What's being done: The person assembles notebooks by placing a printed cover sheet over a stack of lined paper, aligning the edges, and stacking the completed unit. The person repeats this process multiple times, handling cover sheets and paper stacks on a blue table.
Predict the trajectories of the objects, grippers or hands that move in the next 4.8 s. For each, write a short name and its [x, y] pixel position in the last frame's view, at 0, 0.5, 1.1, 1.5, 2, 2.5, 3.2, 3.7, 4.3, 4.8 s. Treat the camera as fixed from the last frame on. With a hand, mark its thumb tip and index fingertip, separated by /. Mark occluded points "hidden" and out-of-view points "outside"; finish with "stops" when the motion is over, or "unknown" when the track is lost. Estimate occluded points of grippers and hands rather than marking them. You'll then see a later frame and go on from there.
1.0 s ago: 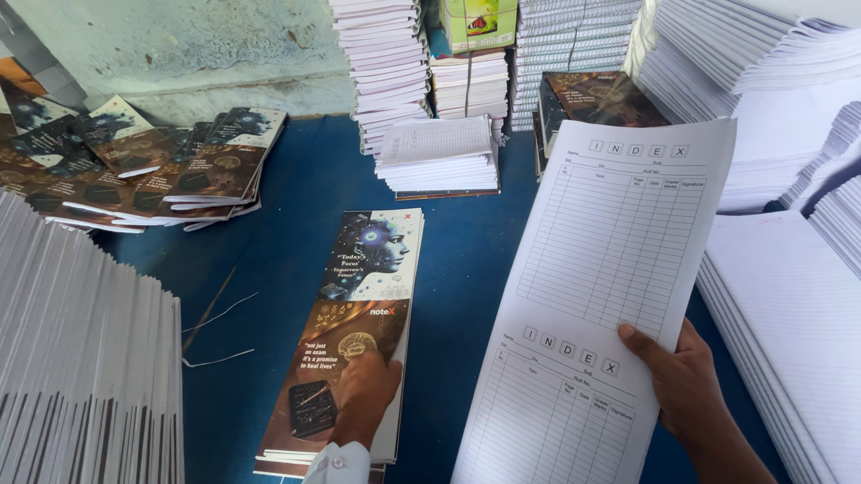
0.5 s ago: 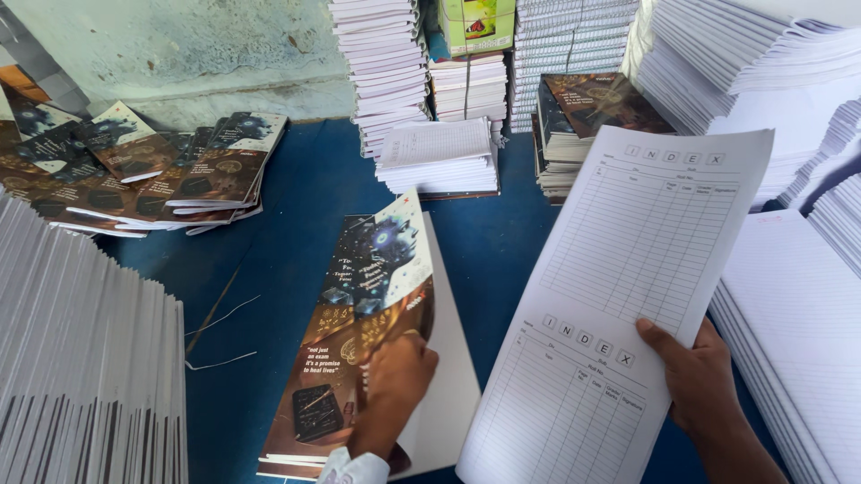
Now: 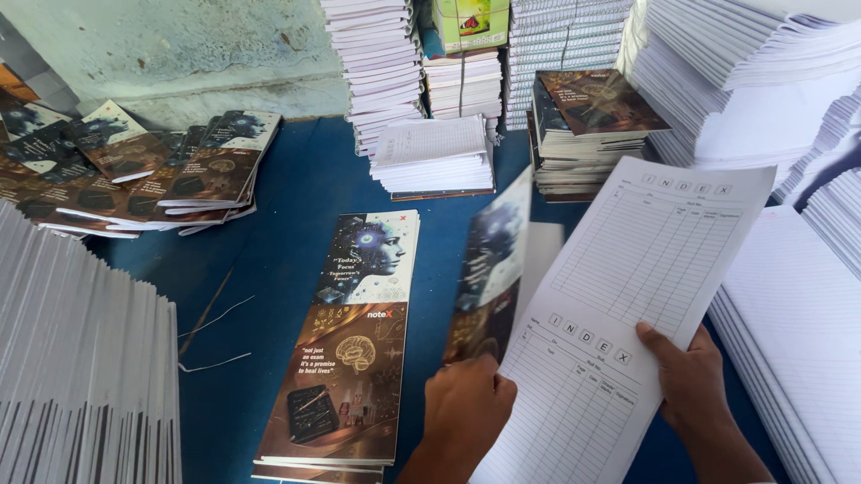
printed noteX cover sheet: [487, 309] [547, 330] [570, 328] [560, 322] [564, 314] [570, 309] [568, 311] [574, 313] [569, 313] [541, 300]
lined paper stack with index page: [616, 329] [648, 331] [711, 249] hidden hidden hidden hidden hidden hidden hidden
left hand: [504, 379]/[491, 386] [567, 429]/[551, 425] [499, 334]/[461, 302] [459, 313]/[476, 305] [446, 304]/[472, 303] [446, 300]/[471, 304] [446, 301]/[473, 307] [454, 304]/[477, 309] [490, 335]/[492, 313] [473, 322]/[476, 303]
right hand: [645, 325]/[655, 318] [647, 334]/[654, 328] [640, 332]/[640, 306] [615, 347]/[604, 325] [621, 349]/[605, 338] [623, 352]/[608, 342] [620, 355]/[604, 346] [617, 348]/[599, 336] [638, 328]/[609, 315] [666, 309]/[637, 295]

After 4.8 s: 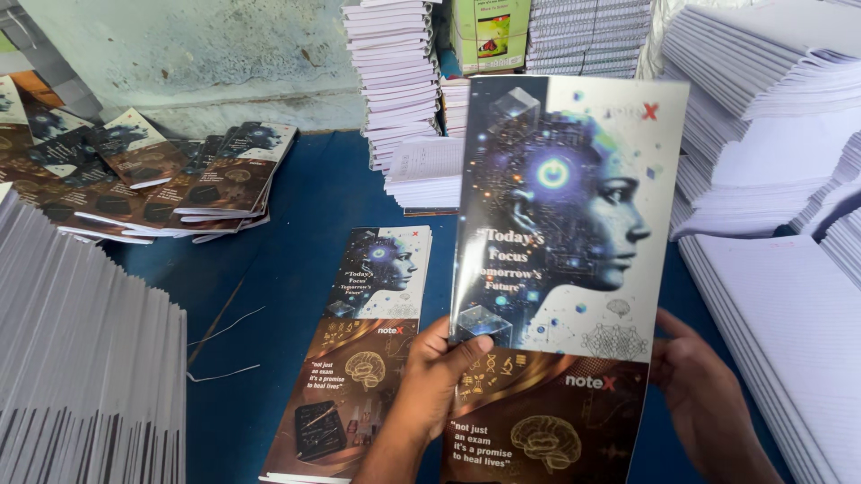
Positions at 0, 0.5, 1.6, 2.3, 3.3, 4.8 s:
printed noteX cover sheet: [556, 323] [535, 316] [376, 287] outside outside hidden
left hand: [489, 343]/[492, 323] [470, 333]/[473, 313] [211, 277]/[219, 172] outside outside [502, 414]/[495, 374]
right hand: [683, 337]/[652, 321] [590, 384]/[593, 348] [495, 351]/[482, 292] outside outside [571, 442]/[590, 408]

